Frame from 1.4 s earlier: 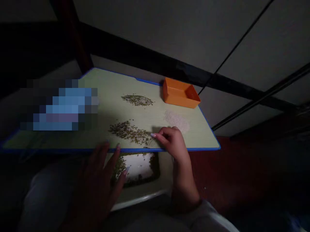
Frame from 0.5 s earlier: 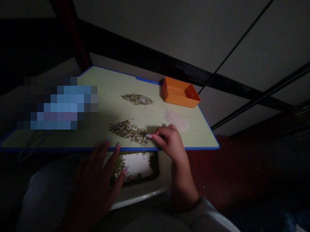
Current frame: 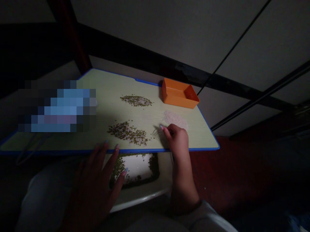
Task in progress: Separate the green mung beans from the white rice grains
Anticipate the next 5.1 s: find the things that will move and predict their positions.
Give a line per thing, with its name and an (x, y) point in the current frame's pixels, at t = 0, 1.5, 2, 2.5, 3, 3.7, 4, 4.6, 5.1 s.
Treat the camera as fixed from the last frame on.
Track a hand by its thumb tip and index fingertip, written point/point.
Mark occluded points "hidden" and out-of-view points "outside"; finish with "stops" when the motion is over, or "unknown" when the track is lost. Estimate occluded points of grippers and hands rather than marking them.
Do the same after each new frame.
small clear plastic scraper: (158, 131) (155, 135) (152, 139) (154, 136) (154, 134) (155, 132) (154, 132) (150, 131) (162, 124)
right hand: (162, 127)/(166, 135) (159, 132)/(165, 140) (156, 135)/(162, 143) (157, 132)/(162, 138) (158, 130)/(163, 136) (159, 129)/(164, 135) (160, 128)/(164, 136) (154, 127)/(158, 134) (167, 122)/(169, 129)

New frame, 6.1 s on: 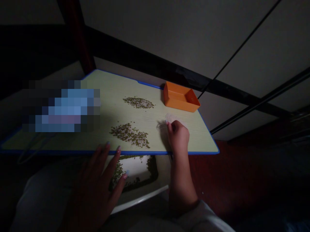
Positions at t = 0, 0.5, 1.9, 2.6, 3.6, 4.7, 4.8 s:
small clear plastic scraper: (163, 124) (165, 123) (158, 126) (149, 133) (156, 140) (155, 142) (154, 142)
right hand: (168, 122)/(170, 130) (170, 121)/(172, 128) (163, 124)/(166, 129) (154, 128)/(157, 133) (161, 134)/(162, 140) (159, 137)/(161, 143) (158, 137)/(161, 143)

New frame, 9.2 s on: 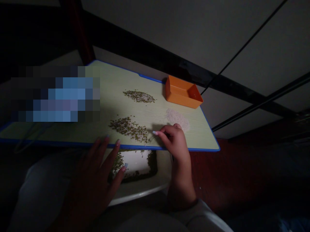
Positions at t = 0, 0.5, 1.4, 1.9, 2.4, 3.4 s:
small clear plastic scraper: (151, 137) (153, 134) (159, 128) (169, 123) stops
right hand: (156, 132)/(160, 137) (156, 130)/(160, 136) (163, 125)/(167, 132) (174, 120)/(174, 128) stops

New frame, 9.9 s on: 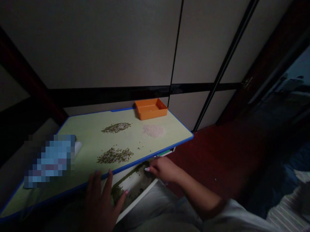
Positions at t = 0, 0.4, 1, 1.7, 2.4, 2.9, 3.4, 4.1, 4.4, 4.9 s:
small clear plastic scraper: (144, 172) (141, 178) (147, 174) (155, 175) (147, 135) (136, 135) (146, 128) (159, 136) (155, 139) (151, 137)
left hand: (123, 191)/(112, 172) (123, 195)/(114, 175) (134, 192)/(126, 172) (139, 200)/(132, 171) (150, 187)/(135, 165) (150, 187)/(139, 166) stops
right hand: (147, 170)/(152, 175) (144, 177)/(148, 177) (152, 171)/(155, 174) (158, 172)/(160, 177) (151, 130)/(154, 135) (138, 134)/(141, 132) (147, 124)/(151, 128) (161, 132)/(163, 132) (158, 137)/(158, 135) (153, 134)/(154, 131)

